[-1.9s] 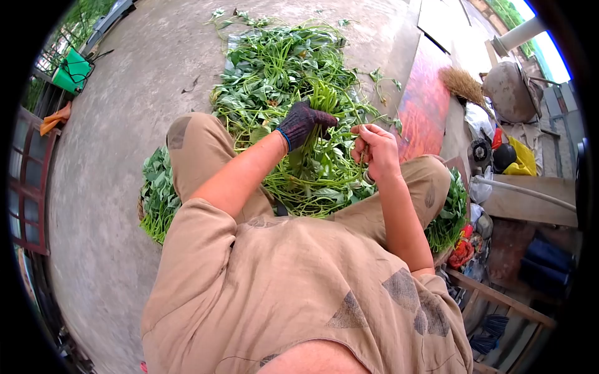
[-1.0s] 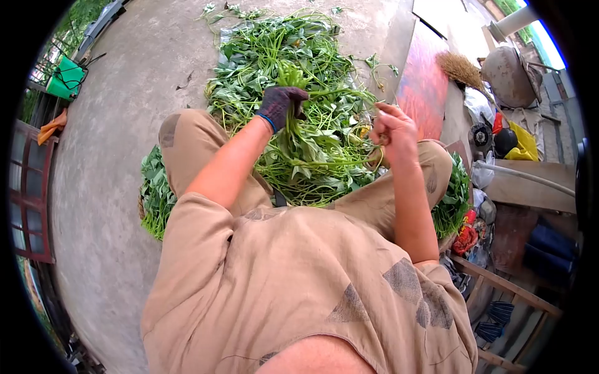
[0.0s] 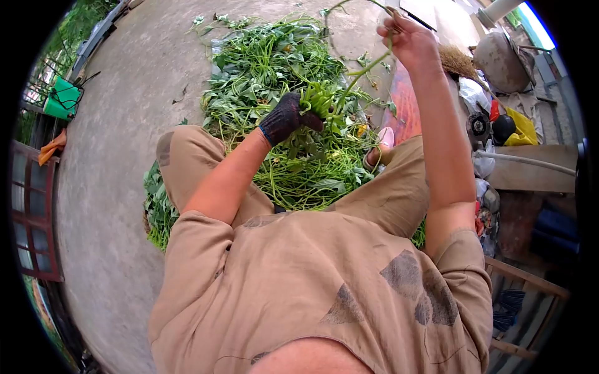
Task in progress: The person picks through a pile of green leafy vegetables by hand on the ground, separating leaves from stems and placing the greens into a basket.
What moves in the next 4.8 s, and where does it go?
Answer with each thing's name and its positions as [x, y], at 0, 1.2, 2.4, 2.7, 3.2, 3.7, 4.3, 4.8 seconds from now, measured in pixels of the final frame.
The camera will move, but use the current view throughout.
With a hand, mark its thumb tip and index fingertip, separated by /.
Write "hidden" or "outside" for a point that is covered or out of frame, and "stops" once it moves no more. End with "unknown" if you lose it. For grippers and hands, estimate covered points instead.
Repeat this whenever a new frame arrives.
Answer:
thick bunch of leafy stalks: [313, 117] [280, 126] [298, 120] [294, 120] [288, 126] [269, 116] [305, 132] [271, 109]
long green vine: [386, 51] [331, 73] [318, 109] [319, 107] [330, 112] [346, 101] [329, 114] [350, 97]
left hand: [322, 128]/[325, 112] [275, 95]/[283, 97] [299, 97]/[307, 97] [294, 94]/[306, 96] [297, 107]/[301, 111] [272, 92]/[279, 95] [312, 117]/[318, 120] [272, 91]/[279, 90]
right hand: [396, 16]/[388, 15] [326, 89]/[328, 86] [322, 124]/[318, 105] [325, 121]/[319, 114] [336, 114]/[333, 120] [353, 109]/[359, 111] [328, 118]/[333, 114] [358, 105]/[361, 102]

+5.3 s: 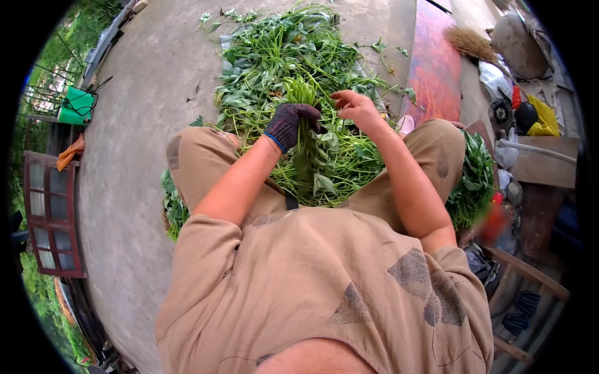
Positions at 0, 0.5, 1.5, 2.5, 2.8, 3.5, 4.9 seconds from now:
thick bunch of leafy stalks: [306, 129] [278, 116] [301, 126] [306, 137] [298, 134] [294, 129] [311, 132]
long green vine: [332, 99] [362, 100] [329, 125] [335, 133] [366, 112] [359, 107] hidden
left hand: [307, 106]/[315, 114] [282, 96]/[289, 103] [301, 117]/[312, 107] [313, 124]/[317, 127] [303, 127]/[306, 135] [304, 116]/[308, 114] [321, 128]/[326, 124]
right hand: [338, 111]/[332, 99] [369, 107]/[369, 103] [340, 131]/[331, 128] [344, 138]/[340, 137] [369, 113]/[369, 113] [359, 108]/[359, 108] [320, 132]/[315, 108]

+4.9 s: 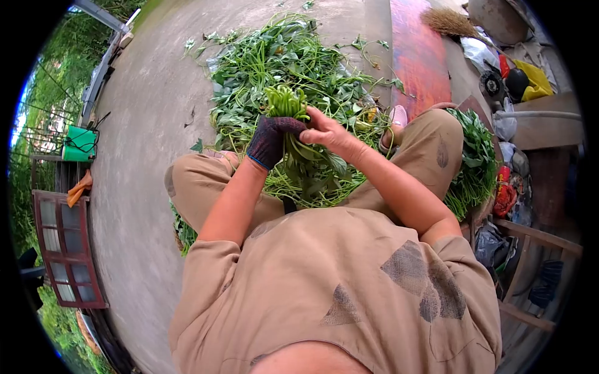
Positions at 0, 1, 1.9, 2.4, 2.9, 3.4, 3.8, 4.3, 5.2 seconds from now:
thick bunch of leafy stalks: [296, 136] [470, 142] [476, 161] hidden hidden hidden hidden hidden hidden
bare green stem: hidden hidden hidden hidden hidden [264, 79] [302, 142] hidden hidden
left hand: [301, 129]/[305, 125] [394, 99]/[392, 90] [226, 83]/[234, 82] [216, 80]/[223, 78] [224, 87]/[226, 86] [241, 94]/[242, 95] [236, 169]/[237, 161] [306, 200]/[312, 184] [307, 175]/[305, 159]
right hand: [301, 134]/[295, 112] [506, 153]/[502, 146] [457, 188]/[454, 203] [344, 62]/[346, 60] [273, 89]/[275, 90] [303, 82]/[301, 77] [370, 120]/[367, 117] [365, 179]/[366, 175] [295, 136]/[300, 126]

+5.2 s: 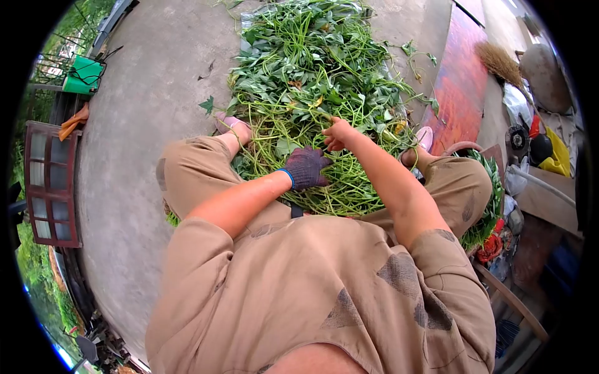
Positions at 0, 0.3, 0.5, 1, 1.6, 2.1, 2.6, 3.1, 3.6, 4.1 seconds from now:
long branching leafy vine: [323, 114] [335, 73] [338, 15] hidden [425, 3] [371, 94] [383, 84] [386, 84] [361, 97] [401, 75]
small bunch of leafy stalks: hidden hidden hidden hidden hidden hidden [320, 102] [332, 121] [327, 139] [328, 125]
left hand: [327, 182]/[328, 163] [313, 196]/[317, 174] [311, 198]/[316, 175] [312, 181]/[314, 163] [278, 102]/[279, 89] [349, 96]/[334, 64] [338, 93]/[334, 90] [358, 103]/[364, 91] [363, 123]/[359, 125] [353, 94]/[358, 92]
right hand: [323, 131]/[329, 120] [342, 47]/[344, 48] outside unknown

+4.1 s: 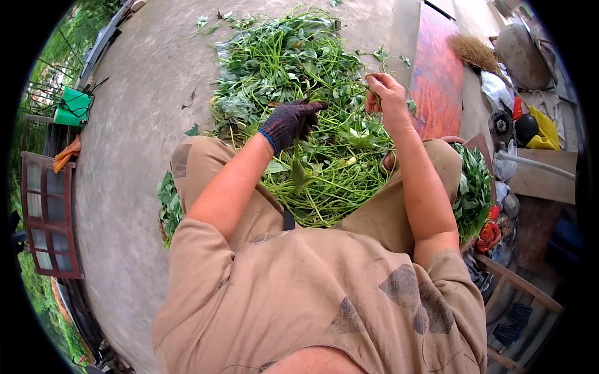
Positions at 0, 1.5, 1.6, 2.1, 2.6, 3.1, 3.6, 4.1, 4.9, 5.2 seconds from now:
long branching leafy vine: [363, 82] [324, 133] [318, 136] [325, 136] [325, 134] [394, 103] [295, 77] [319, 116] [297, 154] [306, 136]
small bunch of leafy stalks: [299, 140] [301, 155] [298, 153] [290, 150] [300, 166] [269, 122] [319, 157] [270, 173] [283, 184] [282, 175]
left hand: [319, 108]/[324, 106] [297, 113]/[301, 118] [295, 111]/[297, 116] [291, 115]/[292, 118] [328, 135]/[321, 139] [269, 90]/[274, 94] [338, 149]/[325, 139] [265, 131]/[265, 136] [292, 152]/[290, 153] [282, 133]/[284, 137]
right hand: [370, 79]/[367, 80] [338, 144]/[336, 137] [333, 152]/[334, 156] [349, 153]/[344, 163] [336, 154]/[336, 153] [401, 114]/[395, 117] [308, 91]/[312, 86] [333, 128]/[338, 130] [303, 161]/[301, 165] [316, 150]/[317, 155]

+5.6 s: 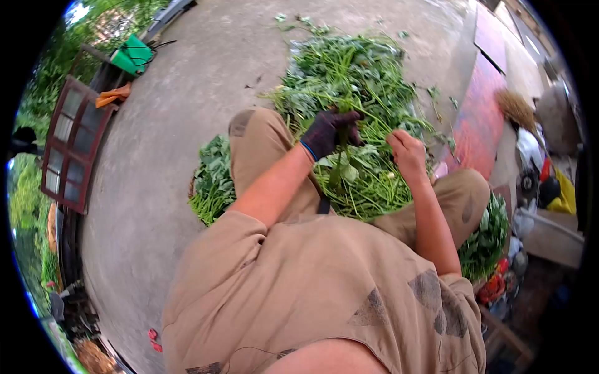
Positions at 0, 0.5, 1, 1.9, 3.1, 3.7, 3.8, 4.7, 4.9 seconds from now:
long branching leafy vine: [379, 123] [381, 126] [382, 132] [358, 125] [363, 147] [392, 115] [412, 102] [399, 122] [386, 135]
small bunch of leafy stalks: [343, 140] [358, 144] [358, 158] [296, 164] [324, 179] [336, 167] [338, 166] [361, 173] [352, 174]
left hand: [355, 116]/[360, 122] [368, 123]/[370, 125] [381, 147]/[376, 150] [300, 135]/[300, 140] [338, 158]/[331, 163] [344, 151]/[340, 144] [344, 148]/[341, 142] [373, 162]/[374, 164] [370, 168]/[367, 170]
right hand: [391, 137]/[392, 141] [389, 136]/[385, 145] [387, 140]/[385, 138] [365, 120]/[365, 128] [368, 155]/[371, 157] [400, 124]/[395, 110] [414, 116]/[414, 98] [396, 124]/[393, 118] [390, 143]/[391, 131]

